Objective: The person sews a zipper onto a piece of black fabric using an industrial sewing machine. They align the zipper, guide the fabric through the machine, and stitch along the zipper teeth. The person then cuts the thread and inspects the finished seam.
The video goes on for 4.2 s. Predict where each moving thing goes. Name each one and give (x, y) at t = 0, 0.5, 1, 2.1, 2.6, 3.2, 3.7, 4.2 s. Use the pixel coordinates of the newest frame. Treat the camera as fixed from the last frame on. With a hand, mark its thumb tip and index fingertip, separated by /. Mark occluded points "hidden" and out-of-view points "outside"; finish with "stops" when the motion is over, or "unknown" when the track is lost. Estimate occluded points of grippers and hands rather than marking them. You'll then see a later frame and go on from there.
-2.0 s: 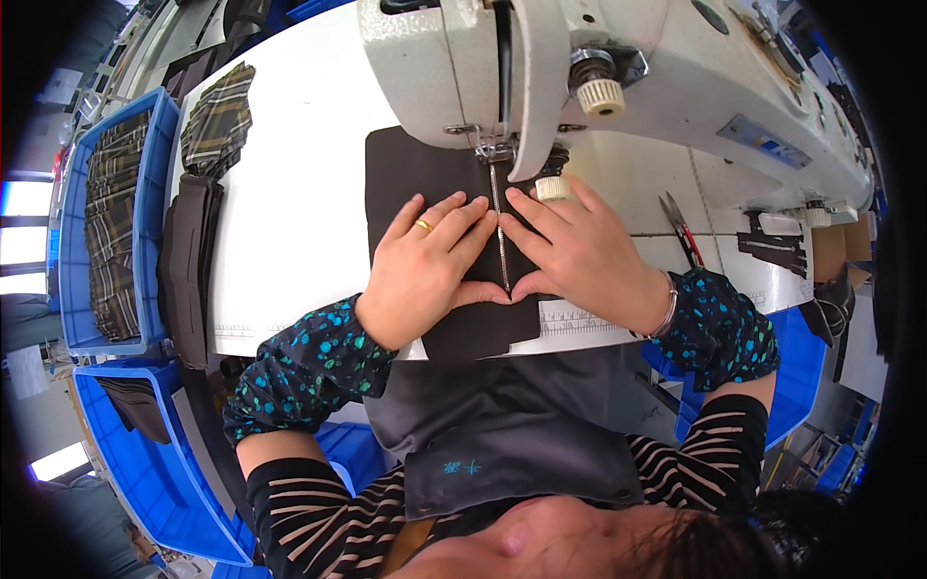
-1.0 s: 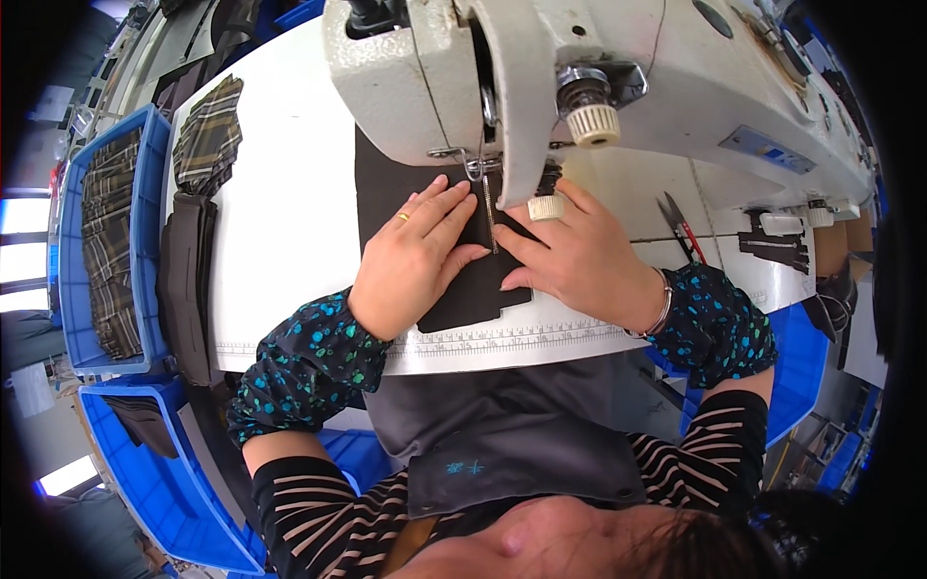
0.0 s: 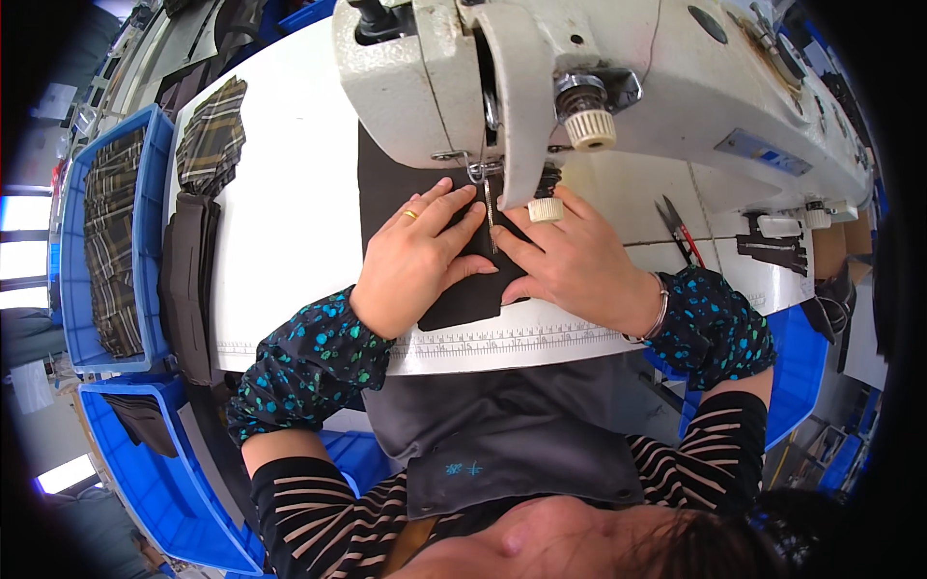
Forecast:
left hand: (481, 267)/(480, 205) (483, 266)/(482, 203) (488, 260)/(480, 197) (471, 240)/(477, 222) (462, 279)/(496, 239) (462, 278)/(490, 246) (476, 290)/(492, 243) (494, 282)/(497, 241)
right hand: (512, 300)/(503, 233) (515, 298)/(504, 233) (512, 289)/(504, 225) (522, 262)/(510, 249) (530, 277)/(526, 270) (529, 282)/(531, 276) (531, 287)/(539, 283) (525, 265)/(519, 240)

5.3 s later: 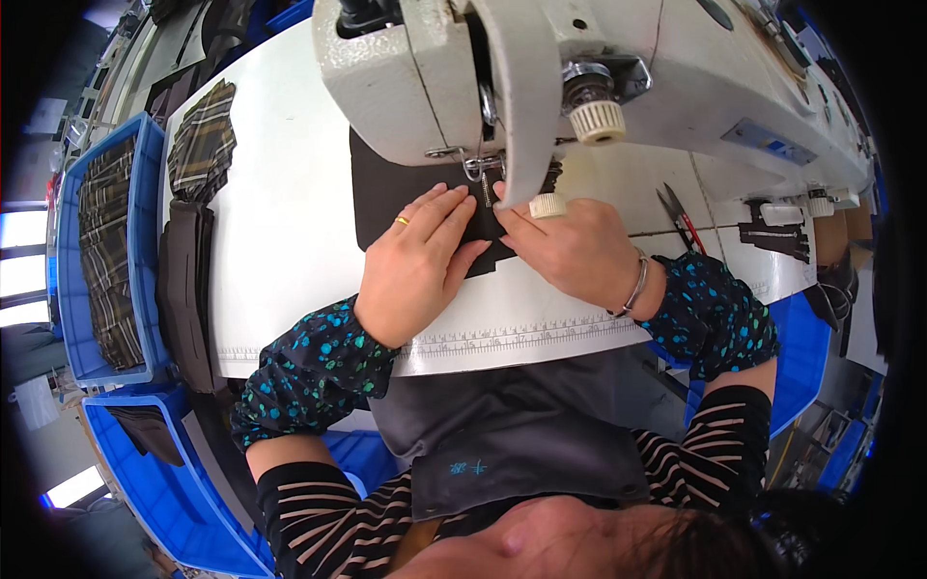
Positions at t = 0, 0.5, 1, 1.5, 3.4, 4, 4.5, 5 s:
black fabric panel with zipper: (429, 181) (429, 182) (416, 169) (408, 162) (400, 143) (401, 136) (406, 131) (413, 168)
left hand: (476, 244)/(468, 205) (480, 251)/(479, 210) (478, 231)/(476, 191) (476, 224)/(481, 186) (486, 220)/(481, 183) (487, 216)/(481, 180) (485, 211)/(482, 178) (524, 235)/(510, 193)
right hand: (517, 246)/(507, 216) (515, 239)/(514, 222) (509, 223)/(517, 212) (543, 165)/(542, 185) unknown

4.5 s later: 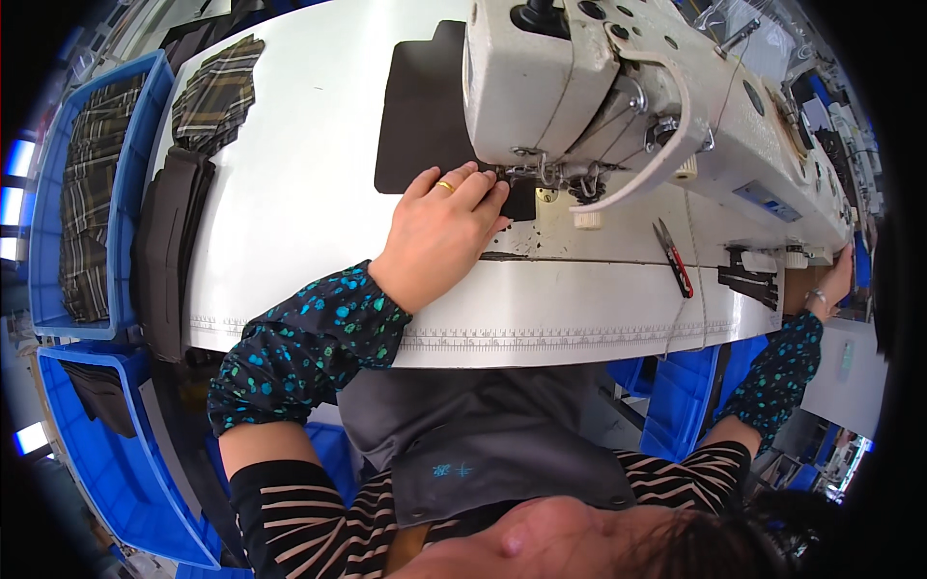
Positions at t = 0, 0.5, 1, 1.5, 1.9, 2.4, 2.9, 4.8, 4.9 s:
black fabric panel with zipper: (437, 127) (437, 164) (584, 199) (558, 193) (579, 200) (592, 196) (598, 214) (517, 192) (514, 193)
red and black thread snips: (674, 259) (674, 259) (725, 230) (709, 231) stops
left hand: (497, 219)/(501, 187) (530, 247)/(525, 206) (508, 275)/(487, 216) (514, 266)/(493, 217) (528, 253)/(530, 219) (530, 217)/(555, 178) (534, 226)/(559, 198) (460, 189)/(473, 179) (461, 190)/(473, 179)
right hand: (848, 245)/(843, 238) (696, 280)/(705, 270) (721, 236)/(727, 252) unknown

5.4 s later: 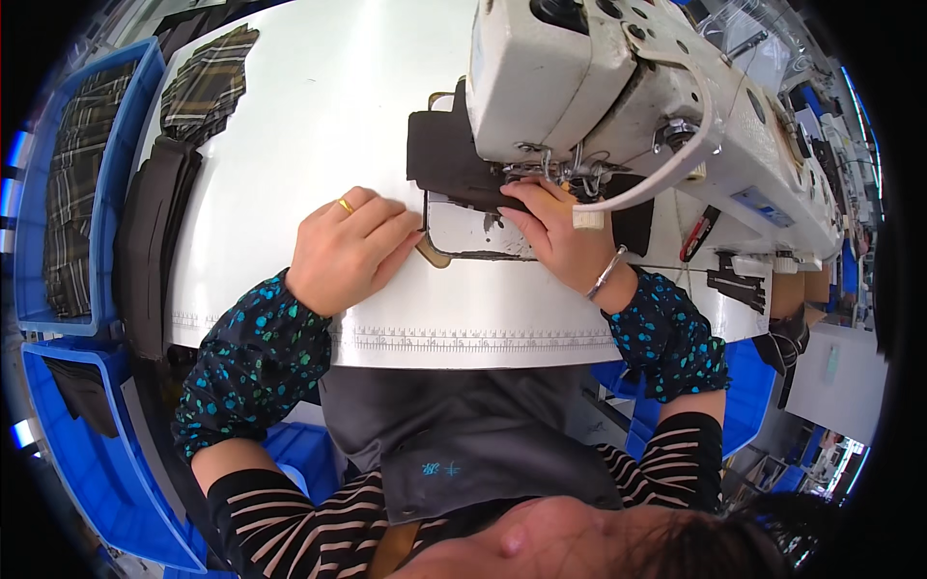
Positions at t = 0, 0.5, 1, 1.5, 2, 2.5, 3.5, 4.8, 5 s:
black fabric panel with zipper: (485, 179) (493, 170) (495, 174) (492, 177) (497, 189) (520, 192) (530, 193) stops
left hand: (410, 231)/(412, 215) (419, 160)/(432, 136) (415, 161)/(444, 137) (429, 151)/(460, 122) (448, 227)/(479, 200) (465, 229)/(488, 196) (485, 224)/(503, 192) stops
right hand: (512, 218)/(512, 191) (528, 212)/(514, 190) (534, 215)/(520, 193) (511, 241)/(513, 198) (510, 243)/(510, 199) (574, 247)/(578, 213) (851, 245)/(848, 246) (847, 248)/(840, 239) (845, 258)/(837, 246)

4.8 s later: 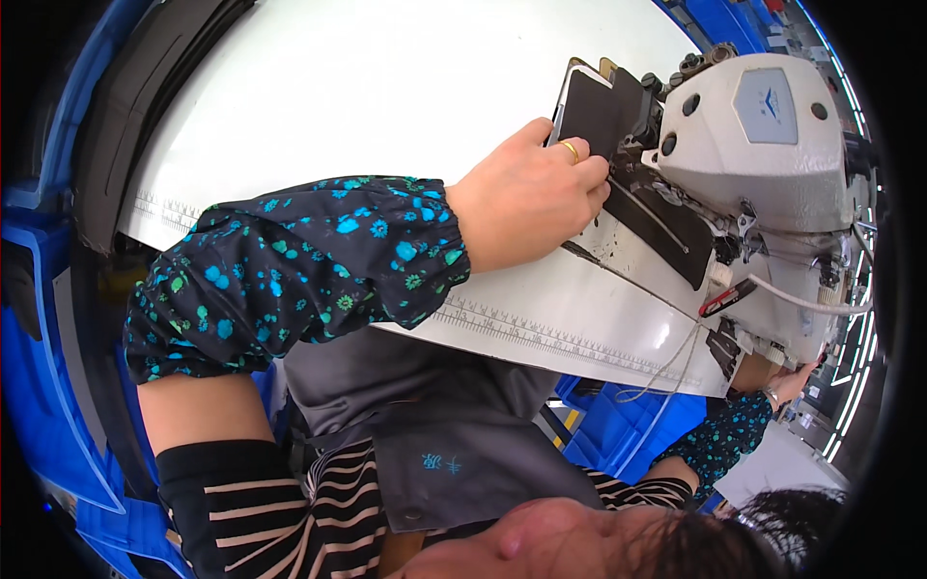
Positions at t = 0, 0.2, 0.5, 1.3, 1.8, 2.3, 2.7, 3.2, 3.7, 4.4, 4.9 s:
black fabric panel with zipper: (626, 195) (627, 195) (623, 194) (658, 219) (660, 221) (659, 220) (568, 296) (575, 302) (575, 300) (579, 294) (597, 270)
left hand: (563, 205)/(592, 189) (563, 207)/(592, 189) (562, 211)/(590, 190) (552, 201)/(560, 182) (556, 197)/(567, 172) (556, 195)/(562, 170) (545, 214)/(568, 172) (534, 244)/(569, 190) (540, 245)/(571, 188) (544, 239)/(576, 183) (521, 215)/(540, 186)
right hand: (818, 369)/(814, 359) (813, 377)/(809, 363) (803, 389)/(802, 378) (598, 217)/(600, 186) (600, 215)/(601, 187) (613, 218)/(614, 198) (569, 271)/(594, 241) (553, 276)/(591, 226) (555, 272)/(592, 222) (555, 258)/(607, 236) (518, 367)/(540, 310)

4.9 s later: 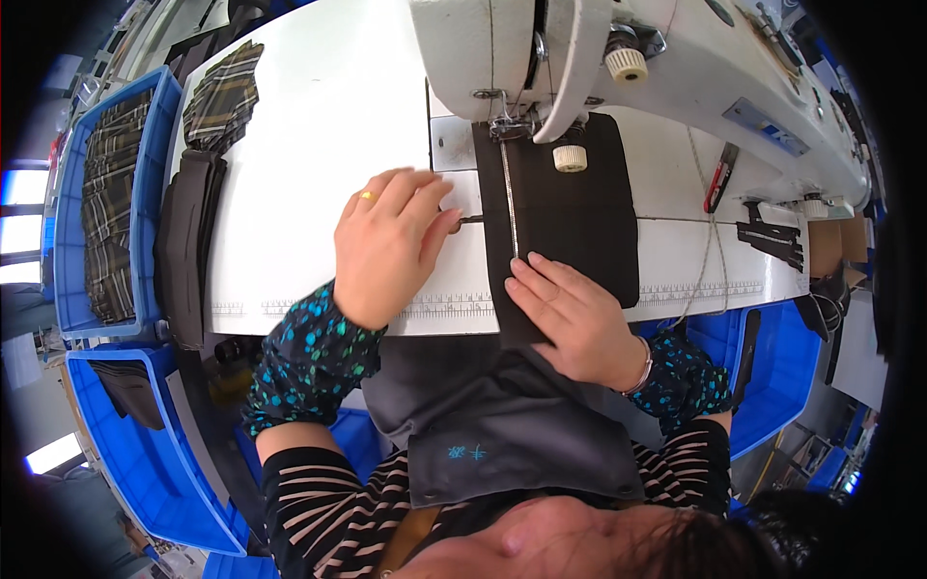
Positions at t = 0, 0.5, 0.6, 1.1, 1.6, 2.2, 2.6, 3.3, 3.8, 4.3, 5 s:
left hand: (452, 218)/(451, 190) (502, 301)/(511, 281) (498, 298)/(509, 281) (496, 312)/(513, 282) (502, 312)/(516, 284) (498, 301)/(517, 278) (502, 304)/(508, 280) (504, 317)/(503, 291) (497, 320)/(497, 301) (486, 333)/(481, 312) (486, 311)/(508, 285)
right hand: (528, 340)/(513, 283) (560, 294)/(528, 266) (559, 296)/(527, 267) (554, 301)/(524, 268) unknown

